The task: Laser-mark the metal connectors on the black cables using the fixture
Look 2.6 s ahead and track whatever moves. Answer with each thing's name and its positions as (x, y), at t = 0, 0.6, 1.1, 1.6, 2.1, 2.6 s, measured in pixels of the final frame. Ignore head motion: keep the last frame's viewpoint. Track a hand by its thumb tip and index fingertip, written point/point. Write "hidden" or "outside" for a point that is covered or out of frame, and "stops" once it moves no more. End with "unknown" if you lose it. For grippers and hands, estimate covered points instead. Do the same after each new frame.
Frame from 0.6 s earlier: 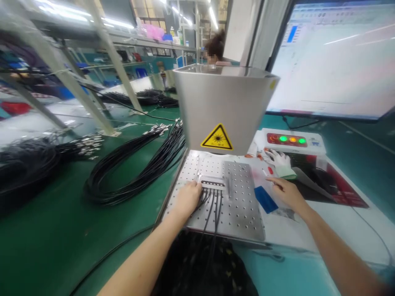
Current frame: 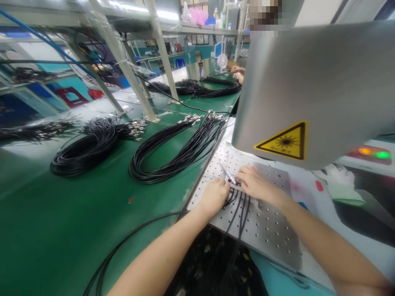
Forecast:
white pen with red cap: (230, 175) (241, 154) (249, 175) (260, 177) (283, 183) (301, 194)
right hand: (242, 181)/(234, 182) (234, 162)/(238, 168) (232, 175)/(238, 180) (243, 178)/(251, 184) (263, 179)/(268, 186) (268, 195)/(266, 184)

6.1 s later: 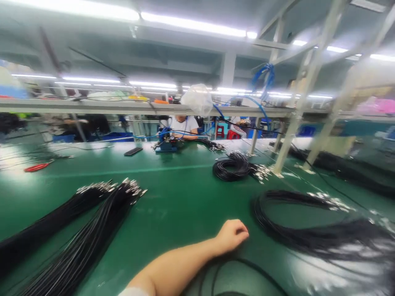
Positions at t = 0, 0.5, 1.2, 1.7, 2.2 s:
left hand: (247, 233)/(247, 235) outside unknown

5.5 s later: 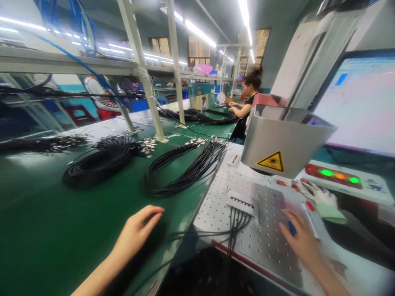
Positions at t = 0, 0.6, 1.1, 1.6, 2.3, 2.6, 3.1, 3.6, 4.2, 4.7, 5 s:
slotted metal fixture with swivel cover: (241, 203) (241, 201) (135, 208) (122, 250) (135, 232) (131, 233) (134, 245) (131, 247) (131, 248) (127, 245) (126, 245)
small bunch of black cables with metal connectors: (238, 222) (234, 222) (120, 226) (92, 282) (102, 267) (95, 271) (96, 288) (92, 293) (98, 288) (101, 289) (101, 291)
left hand: (161, 214)/(163, 213) (230, 203)/(228, 198) (121, 224)/(123, 219) (133, 284)/(120, 288) (136, 266)/(130, 271) (126, 276)/(119, 287) (90, 283)/(89, 262) (93, 276)/(86, 281) (99, 257)/(101, 260) (104, 254)/(105, 261) (104, 252)/(106, 262)
right hand: (281, 222)/(280, 211) (252, 213)/(254, 201) (155, 242)/(160, 214) (135, 271)/(132, 267) (106, 207)/(114, 198) (140, 236)/(134, 214) (143, 267)/(131, 221) (141, 275)/(125, 228) (133, 274)/(125, 226) (115, 263)/(117, 239) (114, 265)/(116, 241)

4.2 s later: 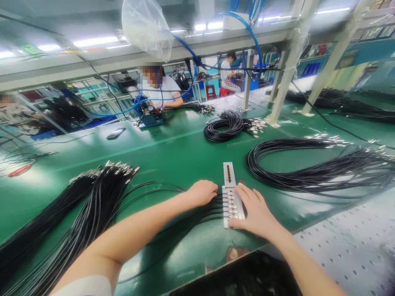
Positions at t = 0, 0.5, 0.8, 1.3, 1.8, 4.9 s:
slotted metal fixture with swivel cover: (232, 206) (230, 197) (229, 195) (232, 204) (234, 206) (230, 206)
small bunch of black cables with metal connectors: (209, 210) (209, 209) (209, 210) (208, 210) (208, 212) (106, 197)
left hand: (215, 194)/(215, 197) (217, 194)/(216, 199) (217, 194)/(216, 200) (208, 205)/(205, 198) (218, 189)/(209, 190) (131, 178)/(124, 170)
right hand: (230, 226)/(232, 187) (223, 207)/(226, 192) (222, 208)/(225, 192) (241, 232)/(236, 186) (238, 231)/(235, 189) (245, 220)/(239, 191)

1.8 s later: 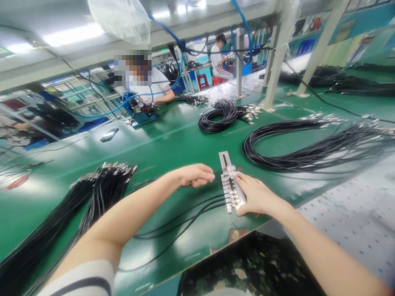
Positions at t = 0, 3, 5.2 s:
small bunch of black cables with metal connectors: (209, 200) (109, 198) hidden
left hand: (216, 177)/(208, 179) (130, 177)/(123, 170) (277, 169)/(276, 156)
right hand: (239, 214)/(234, 176) (246, 203)/(238, 178) (295, 72)/(292, 79)

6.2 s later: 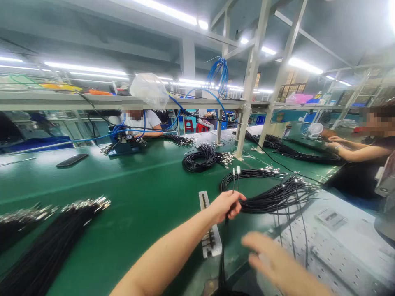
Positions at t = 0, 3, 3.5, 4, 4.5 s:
slotted metal fixture with swivel cover: (210, 237) (210, 230) (211, 231) (218, 239) (219, 240)
small bunch of black cables with metal connectors: (234, 196) (175, 260) (184, 248) (192, 254) (195, 252)
right hand: (247, 251)/(241, 236) (194, 253)/(192, 249) (202, 256)/(196, 249) (224, 233)/(219, 228) (226, 227)/(216, 224)

